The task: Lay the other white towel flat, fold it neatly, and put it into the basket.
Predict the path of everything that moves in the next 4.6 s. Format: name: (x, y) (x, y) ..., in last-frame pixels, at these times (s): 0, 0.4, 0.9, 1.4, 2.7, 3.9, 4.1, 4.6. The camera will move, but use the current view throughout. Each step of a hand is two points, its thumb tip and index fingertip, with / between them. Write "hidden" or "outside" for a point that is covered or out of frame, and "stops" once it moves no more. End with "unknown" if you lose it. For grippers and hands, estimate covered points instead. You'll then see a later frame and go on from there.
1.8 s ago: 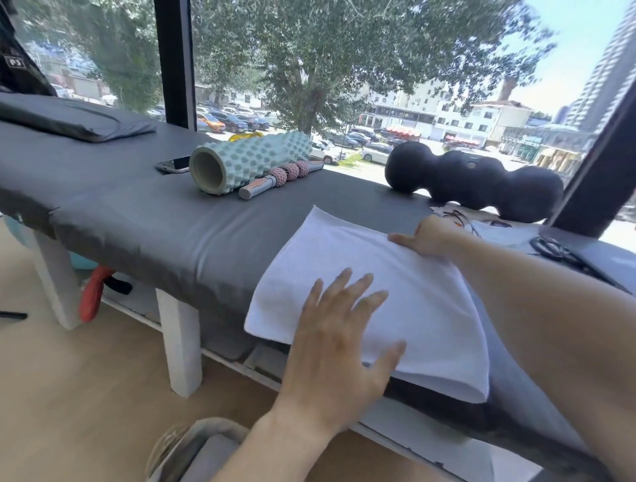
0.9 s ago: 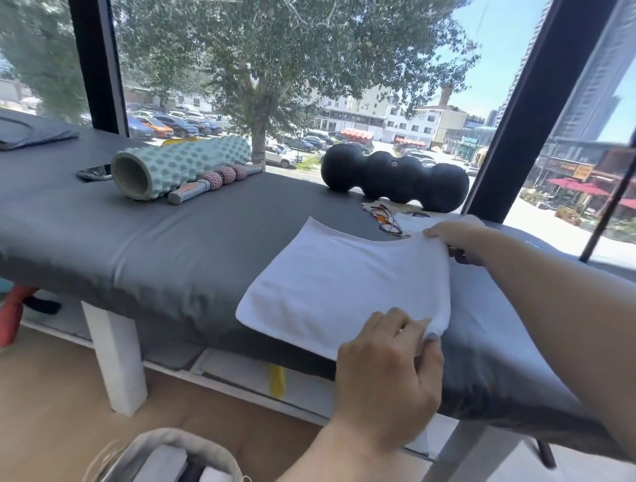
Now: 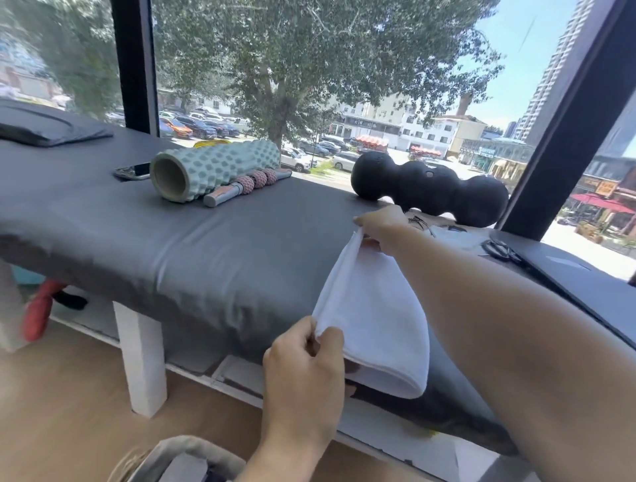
white towel: (376, 313) (366, 320) (365, 308) (367, 301) (374, 307) (391, 350) (404, 366) (384, 351)
left hand: (334, 332)/(320, 360) (313, 336)/(283, 360) (416, 390)/(413, 340) (361, 366)/(395, 333) (346, 278)/(330, 307) (392, 338)/(347, 268) (386, 374)/(394, 321) (356, 305)/(336, 253)
right hand: (355, 224)/(364, 227) (333, 222)/(347, 240) (343, 245)/(340, 243) (374, 247)/(366, 243) (404, 274)/(420, 306) (419, 308)/(414, 280) (446, 335)/(434, 306) (404, 305)/(424, 306)

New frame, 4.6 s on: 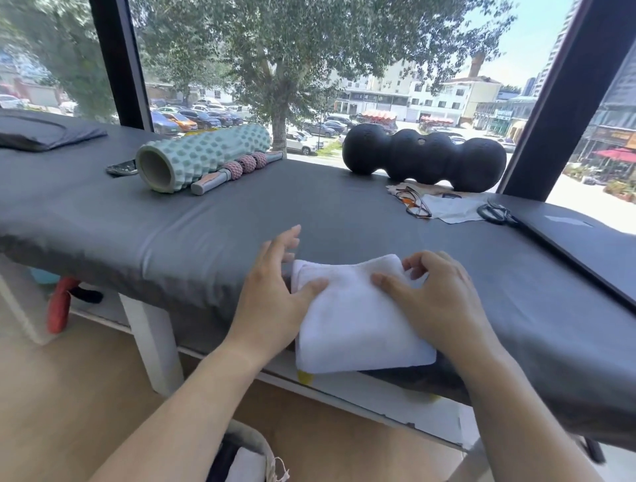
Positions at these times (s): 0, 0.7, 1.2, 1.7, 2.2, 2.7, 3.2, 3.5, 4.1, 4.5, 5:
white towel: (356, 318) (351, 301) (357, 286) (358, 297) (356, 283) (353, 285) (300, 300) (276, 299) (200, 301) (200, 346) (200, 432)
left hand: (326, 275)/(304, 227) (321, 260)/(313, 242) (340, 246)/(314, 247) (331, 321)/(335, 288) (330, 257)/(308, 271) (329, 267)/(308, 275) (279, 267)/(282, 260) (241, 260)/(251, 262) (205, 319)/(228, 295) (187, 300)/(205, 298) (190, 392)/(188, 391)
right hand: (376, 273)/(397, 272) (375, 250)/(390, 261) (377, 253)/(392, 240) (396, 324)/(382, 298) (399, 255)/(398, 274) (389, 274)/(393, 249) (330, 306)/(328, 258) (302, 298)/(304, 262) (227, 297)/(244, 253) (207, 366)/(217, 335) (200, 427)/(198, 422)

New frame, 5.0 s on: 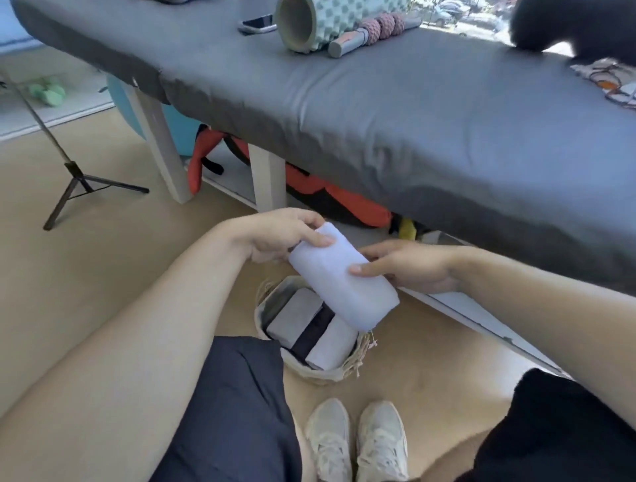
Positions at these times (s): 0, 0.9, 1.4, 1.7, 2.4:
white towel: (343, 278) (326, 341) (314, 336) (317, 334) (324, 320)
left hand: (337, 244)/(331, 244) (318, 259)/(313, 249) (326, 259)/(320, 250) stops
right hand: (348, 273)/(338, 272) (322, 317)/(307, 325) (315, 317)/(319, 301) (312, 331)/(330, 301) (302, 345)/(305, 316)

